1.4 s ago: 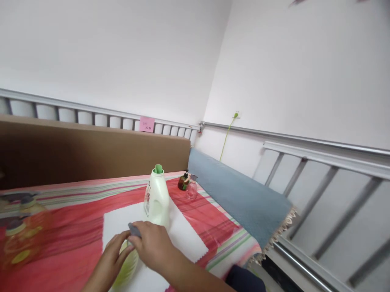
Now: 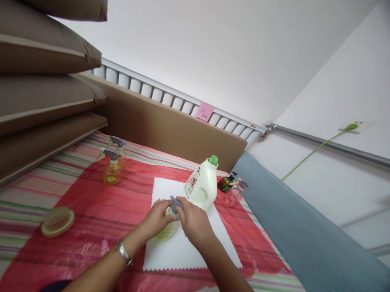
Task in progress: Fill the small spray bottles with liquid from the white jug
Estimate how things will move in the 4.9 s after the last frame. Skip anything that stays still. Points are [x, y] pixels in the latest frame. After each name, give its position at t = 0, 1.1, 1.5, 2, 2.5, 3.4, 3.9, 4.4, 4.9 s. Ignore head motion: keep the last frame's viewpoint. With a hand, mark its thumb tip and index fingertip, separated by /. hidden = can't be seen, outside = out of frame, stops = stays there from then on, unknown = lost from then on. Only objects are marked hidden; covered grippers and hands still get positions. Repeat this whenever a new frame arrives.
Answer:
yellow translucent spray bottle: [166, 228] [166, 228] [168, 228] [168, 228] [168, 227] [165, 224] [173, 211] stops
grey trigger spray head with tube: [175, 204] [176, 205] [176, 205] [175, 205] [176, 203] [164, 187] [117, 165] [143, 184] [146, 188]
left hand: [179, 215]/[179, 210] [180, 217]/[181, 209] [179, 216]/[180, 210] [178, 215]/[175, 207] [181, 220]/[183, 201] [168, 196]/[170, 190] [126, 172]/[125, 174] [152, 187]/[158, 188] [156, 189]/[162, 187]
right hand: [179, 206]/[176, 200] [178, 207]/[176, 201] [179, 208]/[176, 201] [179, 208]/[176, 201] [179, 207]/[176, 199] [161, 233]/[167, 207] [171, 212]/[180, 200] [165, 215]/[175, 195] [207, 195]/[210, 193]

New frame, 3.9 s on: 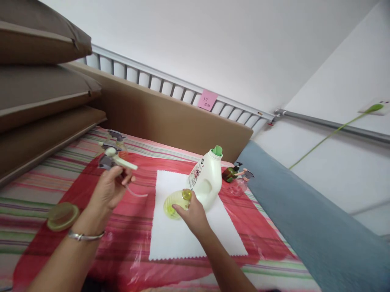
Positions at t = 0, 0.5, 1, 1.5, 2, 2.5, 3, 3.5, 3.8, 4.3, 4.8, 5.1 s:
white jug with green spout: [206, 178] [206, 178] [208, 180] [222, 193] [237, 230] [235, 222] [238, 219] [241, 218] [242, 219] [243, 216] stops
grey trigger spray head with tube: [113, 160] [143, 178] [146, 183] [147, 183] [150, 185] [155, 185] [156, 187] [158, 188] stops
left hand: [124, 167]/[124, 168] [153, 180]/[159, 181] [157, 183]/[164, 180] [158, 181]/[167, 178] [163, 184]/[173, 179] [169, 183]/[178, 181] [169, 187]/[179, 183] [170, 188]/[181, 186] stops
right hand: [175, 205]/[183, 192] [169, 208]/[178, 188] [211, 187]/[214, 184] [231, 188]/[234, 194] [243, 218]/[240, 213] [236, 212]/[235, 206] [237, 209]/[240, 203] [238, 207]/[241, 200] [238, 207]/[244, 201] [240, 206]/[245, 200] stops

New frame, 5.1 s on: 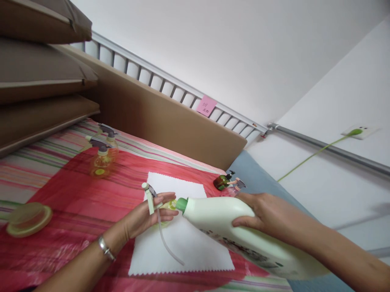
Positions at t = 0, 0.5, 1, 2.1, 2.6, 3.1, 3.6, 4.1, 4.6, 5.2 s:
white jug with green spout: [241, 234] [241, 233] [242, 233] [242, 232] [242, 232] [242, 231] [242, 232] [242, 232] [241, 234] [228, 219]
right hand: [234, 220]/[242, 214] [233, 219]/[243, 214] [234, 218]/[241, 212] [233, 217]/[238, 209] [234, 217]/[238, 209] [233, 218]/[238, 209] [233, 217]/[240, 210] [233, 217]/[240, 210] [234, 219]/[242, 213] [239, 202]/[242, 209]

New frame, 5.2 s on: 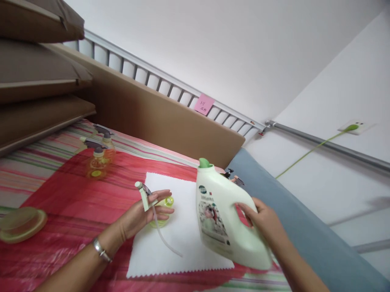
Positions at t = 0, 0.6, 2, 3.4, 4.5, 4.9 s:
white jug with green spout: [227, 217] [197, 179] [192, 175] stops
grey trigger spray head with tube: [144, 194] [143, 194] [183, 210] [180, 195] [177, 199] [176, 198]
left hand: [158, 194]/[169, 193] [156, 193]/[168, 189] [163, 237]/[175, 202] [159, 223]/[160, 198] [163, 203]/[169, 192] [171, 203]/[171, 193]
right hand: [238, 201]/[241, 208] [204, 178]/[205, 183] [177, 214]/[180, 202] [171, 199]/[170, 188] [167, 203]/[169, 192] [169, 203]/[167, 201]

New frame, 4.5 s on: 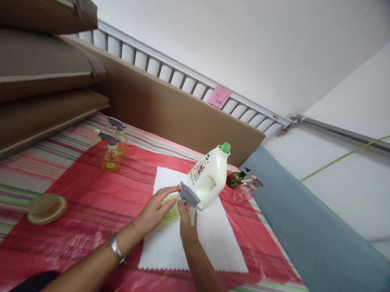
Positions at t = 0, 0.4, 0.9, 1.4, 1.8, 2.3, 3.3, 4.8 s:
left hand: [175, 200]/[182, 189] [183, 201]/[183, 190] [184, 199]/[182, 193] [184, 206]/[184, 194] [183, 206]/[182, 194] [184, 204]/[182, 196] [184, 206]/[188, 198] [184, 205]/[183, 195]
right hand: [179, 200]/[181, 189] [181, 201]/[178, 197] [211, 202]/[205, 196] [187, 197]/[184, 187] [187, 197]/[186, 194] [186, 198]/[185, 198] [186, 199]/[183, 198] [184, 200]/[182, 199]

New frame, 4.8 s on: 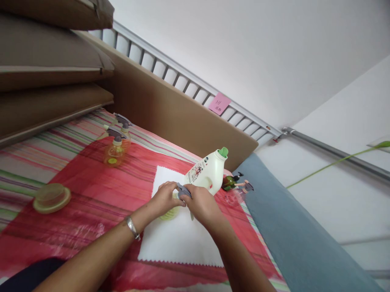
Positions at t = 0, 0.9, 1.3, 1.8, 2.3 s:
left hand: [184, 202]/[183, 193] [183, 203]/[187, 197] [183, 204]/[186, 196] [183, 204]/[186, 196] [171, 182]/[170, 177]
right hand: [185, 197]/[183, 196] [185, 197]/[183, 195] [185, 197]/[183, 195] [186, 197]/[183, 197] [187, 186]/[186, 194]

